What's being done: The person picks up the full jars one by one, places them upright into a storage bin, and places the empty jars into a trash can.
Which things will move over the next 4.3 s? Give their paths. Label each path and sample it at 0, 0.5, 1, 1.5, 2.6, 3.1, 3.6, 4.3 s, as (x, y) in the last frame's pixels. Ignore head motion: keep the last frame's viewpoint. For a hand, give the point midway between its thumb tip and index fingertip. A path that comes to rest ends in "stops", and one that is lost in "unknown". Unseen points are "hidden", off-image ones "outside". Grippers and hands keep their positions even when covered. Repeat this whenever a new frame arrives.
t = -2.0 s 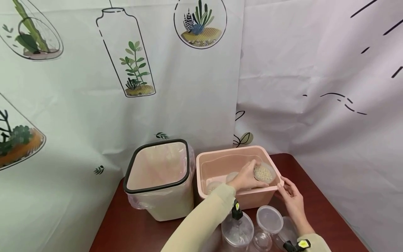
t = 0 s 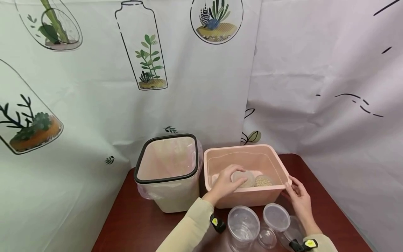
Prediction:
short empty clear lidded jar: (293, 232) (293, 232) (293, 232) (293, 232) (293, 232) (294, 232) (293, 231) (306, 224)
left hand: (245, 176) (237, 180) (222, 184) (199, 186) (144, 181) stops
right hand: (288, 182) (294, 187) (303, 192) (305, 204) (301, 234) (299, 239) (296, 239) (312, 231)

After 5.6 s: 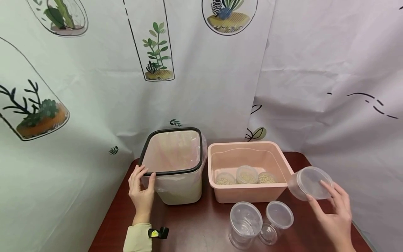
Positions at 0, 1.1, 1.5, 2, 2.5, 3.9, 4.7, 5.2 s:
short empty clear lidded jar: (310, 184) (255, 162) (236, 154) (215, 149) (198, 146) (179, 163) hidden hidden
right hand: (317, 191) (258, 170) (238, 162) (216, 156) (198, 154) (173, 164) (173, 161) (182, 164)

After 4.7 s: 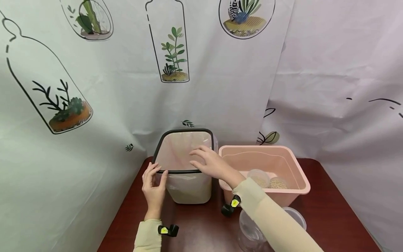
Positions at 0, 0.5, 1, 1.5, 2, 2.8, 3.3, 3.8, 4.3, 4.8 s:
tall narrow empty clear lidded jar: (290, 225) (290, 225) (290, 225) (290, 225) (290, 225) (290, 225) (290, 225) (290, 225) (290, 225) (283, 214)
right hand: (186, 160) (195, 163) (206, 170) (219, 176) (234, 180) (267, 191) (281, 204) (290, 216) (290, 226) (288, 228)

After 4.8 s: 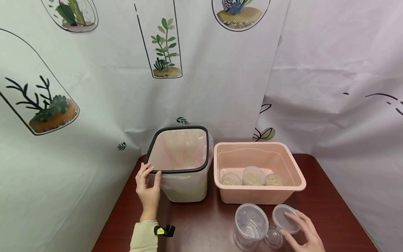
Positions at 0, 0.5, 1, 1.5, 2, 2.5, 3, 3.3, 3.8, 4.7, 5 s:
tall narrow empty clear lidded jar: (281, 228) (281, 227) (289, 219) (301, 211) (305, 200) (291, 182) (273, 171) (258, 162) (232, 155) (200, 151) (196, 151)
right hand: (284, 226) (285, 226) (296, 218) (318, 214) (325, 205) (307, 190) (285, 177) (269, 170) (243, 162) (204, 154) (197, 154)

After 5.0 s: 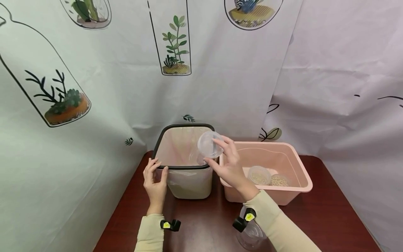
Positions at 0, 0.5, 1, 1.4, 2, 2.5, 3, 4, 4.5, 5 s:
tall narrow empty clear lidded jar: (205, 148) (200, 153) (199, 160) stops
right hand: (206, 151) (197, 155) (196, 161) (200, 161) (211, 165) (224, 171) (234, 179) (251, 206) (258, 217) (258, 224)

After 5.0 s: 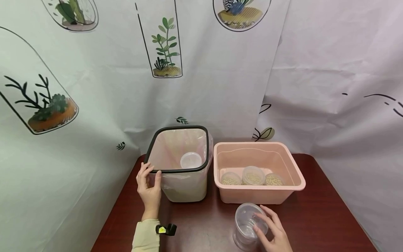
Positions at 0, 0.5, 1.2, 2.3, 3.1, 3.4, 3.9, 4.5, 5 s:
large wide empty clear lidded jar: (250, 227) (249, 226) (248, 223) (249, 191) (237, 157) (231, 147) (215, 137) (200, 131) (192, 132)
right hand: (253, 225) (249, 234) (248, 231) (254, 204) (241, 168) (234, 157) (220, 144) (203, 135) (192, 137)

